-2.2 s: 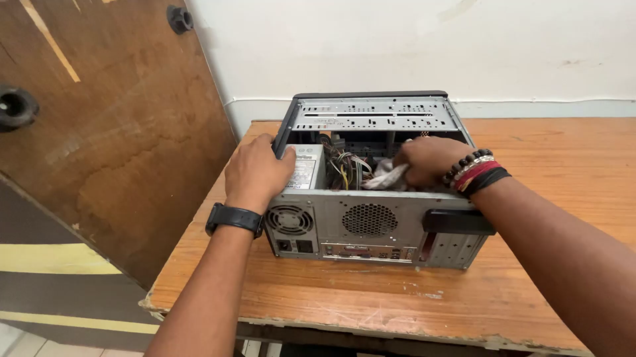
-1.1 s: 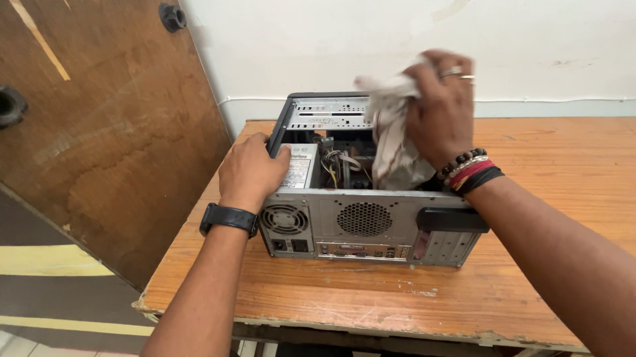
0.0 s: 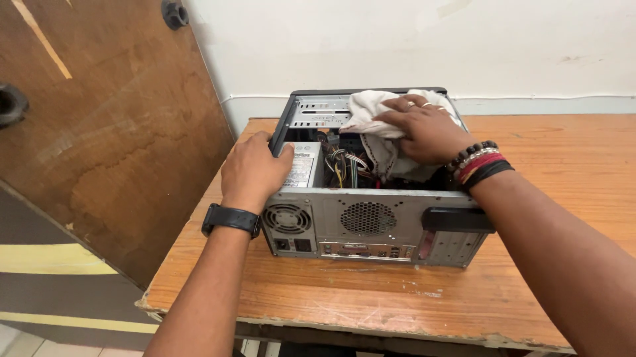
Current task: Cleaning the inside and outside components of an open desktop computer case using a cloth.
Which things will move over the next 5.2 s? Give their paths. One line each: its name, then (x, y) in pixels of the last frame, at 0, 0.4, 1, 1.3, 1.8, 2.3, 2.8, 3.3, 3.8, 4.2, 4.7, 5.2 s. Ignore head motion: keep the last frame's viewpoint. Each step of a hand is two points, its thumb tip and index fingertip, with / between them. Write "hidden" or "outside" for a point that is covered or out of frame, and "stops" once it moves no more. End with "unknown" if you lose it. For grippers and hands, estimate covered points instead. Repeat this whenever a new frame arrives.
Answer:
white cleaning cloth: (386, 127) (408, 126) (403, 133) (437, 139) (460, 148) (468, 162) (413, 163) (354, 215) (397, 205) (400, 204) (332, 194) (318, 186)
left hand: (288, 146)/(273, 153) (289, 146)/(272, 150) (288, 145)/(272, 145) (288, 146)/(271, 150) (289, 145)/(268, 140) (284, 142)/(269, 141) (285, 139)/(265, 130) (286, 134)/(285, 128) (380, 223)/(409, 181) (379, 217)/(407, 171) (302, 196)/(301, 161) (279, 157)/(294, 136)
right hand: (399, 140)/(375, 119) (404, 131)/(416, 101) (415, 132)/(402, 113) (442, 126)/(454, 110) (475, 154)/(467, 150) (499, 191)/(475, 159) (397, 202)/(429, 151) (362, 253)/(344, 202) (529, 201)/(530, 188) (498, 188)/(492, 177) (521, 164)/(508, 175) (481, 183)/(483, 138)

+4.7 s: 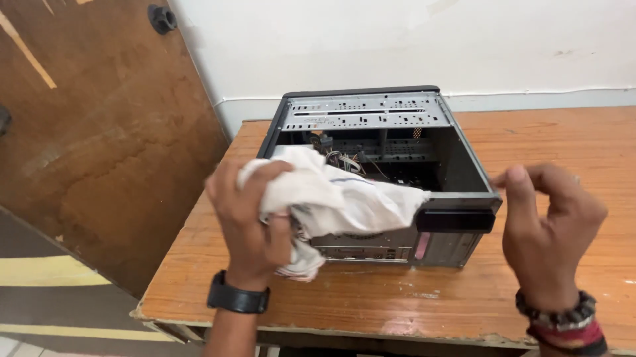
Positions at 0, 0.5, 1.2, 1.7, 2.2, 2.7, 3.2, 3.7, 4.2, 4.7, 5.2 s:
white cleaning cloth: (323, 201) (310, 194) (305, 179) (292, 175) (281, 157) (308, 181) (303, 157) (311, 126) (350, 120) (346, 121) (359, 114)
left hand: (292, 204)/(290, 170) (269, 166)/(284, 144) (300, 184)/(284, 133) (276, 161)/(289, 122) (240, 122)/(263, 91) (332, 173)/(284, 110) (320, 149)/(308, 116) (305, 113)/(289, 92) (371, 134)/(378, 103) (359, 138)/(369, 104) (365, 131)/(392, 109)
right hand: (513, 165)/(501, 176) (475, 185)/(475, 139) (484, 182)/(471, 157) (482, 182)/(469, 156) (484, 182)/(470, 157) (487, 182)/(472, 158) (487, 182)/(471, 158) (489, 182)/(475, 158) (490, 182)/(476, 158) (489, 182)/(473, 159) (485, 179)/(470, 160)

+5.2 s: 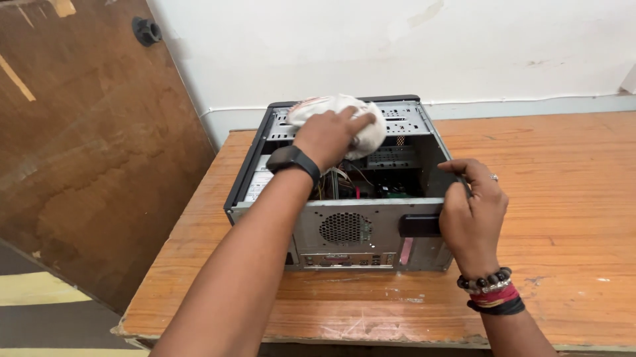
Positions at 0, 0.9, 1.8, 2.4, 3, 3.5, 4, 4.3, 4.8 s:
white cleaning cloth: (343, 122) (329, 122) (339, 124) (341, 127) (322, 126) (314, 127) (305, 128) (317, 129) (380, 136)
left hand: (349, 139)/(374, 117) (342, 140)/(345, 114) (342, 131)/(357, 116) (334, 144)/(352, 124) (329, 127)/(333, 129) (315, 136)/(313, 129) (308, 139)/(304, 138) (312, 129)/(317, 134) (357, 137)/(372, 129)

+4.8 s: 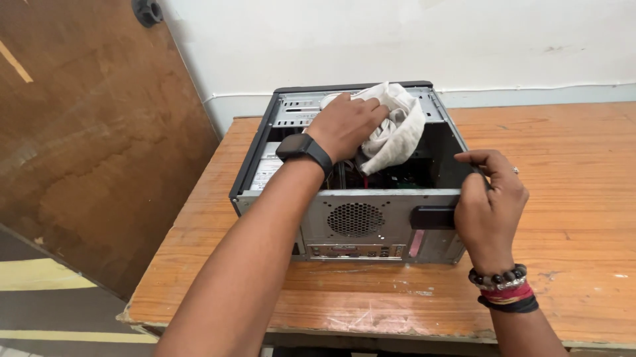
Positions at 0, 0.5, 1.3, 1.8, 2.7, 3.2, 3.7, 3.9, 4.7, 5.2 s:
white cleaning cloth: (388, 124) (312, 111) (342, 116) (298, 108) (279, 166) (286, 127) (291, 116) (287, 118) (263, 165) (296, 188)
left hand: (363, 126)/(379, 117) (336, 115)/(318, 118) (340, 134)/(344, 112) (283, 104)/(289, 88) (299, 177)/(279, 138) (294, 139)/(280, 105) (297, 119)/(288, 100) (292, 131)/(285, 106) (267, 191)/(258, 163) (330, 239)/(329, 193)

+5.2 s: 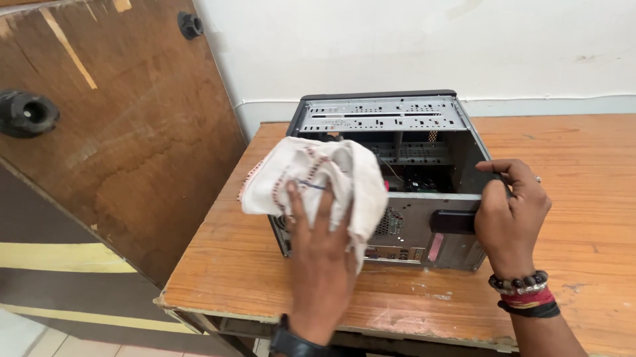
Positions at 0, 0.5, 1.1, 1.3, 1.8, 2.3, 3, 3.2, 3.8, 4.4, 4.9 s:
white cleaning cloth: (320, 186) (404, 196) (316, 195) (311, 195) (392, 250) (381, 242) (392, 262) (411, 261) (420, 261) (396, 255) (389, 212)
left hand: (350, 236)/(351, 192) (416, 247)/(448, 226) (342, 249)/(327, 205) (322, 248)/(319, 206) (355, 282)/(357, 240) (306, 172)/(296, 185) (308, 143)/(282, 130) (311, 135)/(287, 131) (301, 136)/(269, 132) (301, 135)/(285, 148) (304, 138)/(286, 148)
right hand: (501, 185)/(484, 166) (497, 182)/(483, 167) (501, 185)/(486, 167) (500, 186)/(485, 169) (403, 280)/(428, 232) (383, 282)/(362, 265) (386, 293)/(371, 269) (401, 286)/(394, 268) (415, 279)/(414, 255) (386, 281)/(373, 259) (377, 250)/(361, 216)

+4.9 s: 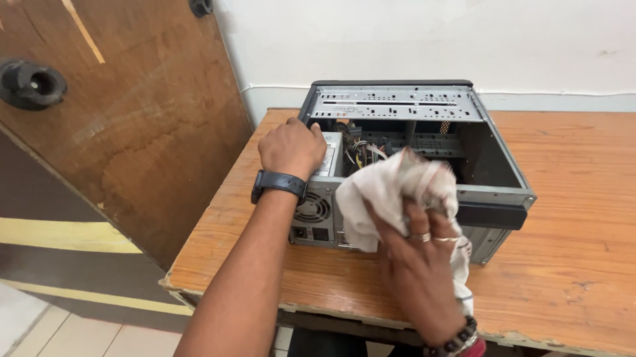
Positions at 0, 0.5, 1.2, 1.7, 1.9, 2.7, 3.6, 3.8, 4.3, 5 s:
white cleaning cloth: (402, 203) (397, 244) (543, 72) (444, 96) (441, 101) (373, 102) (465, 121) (463, 131) (482, 144) (579, 156)
right hand: (388, 242)/(374, 207) (389, 279)/(374, 241) (553, 53)/(553, 6) (432, 105)/(439, 82) (424, 109)/(432, 88) (365, 105)/(358, 92) (459, 122)/(466, 101) (467, 134)/(467, 110) (496, 159)/(493, 142) (582, 156)/(599, 131)

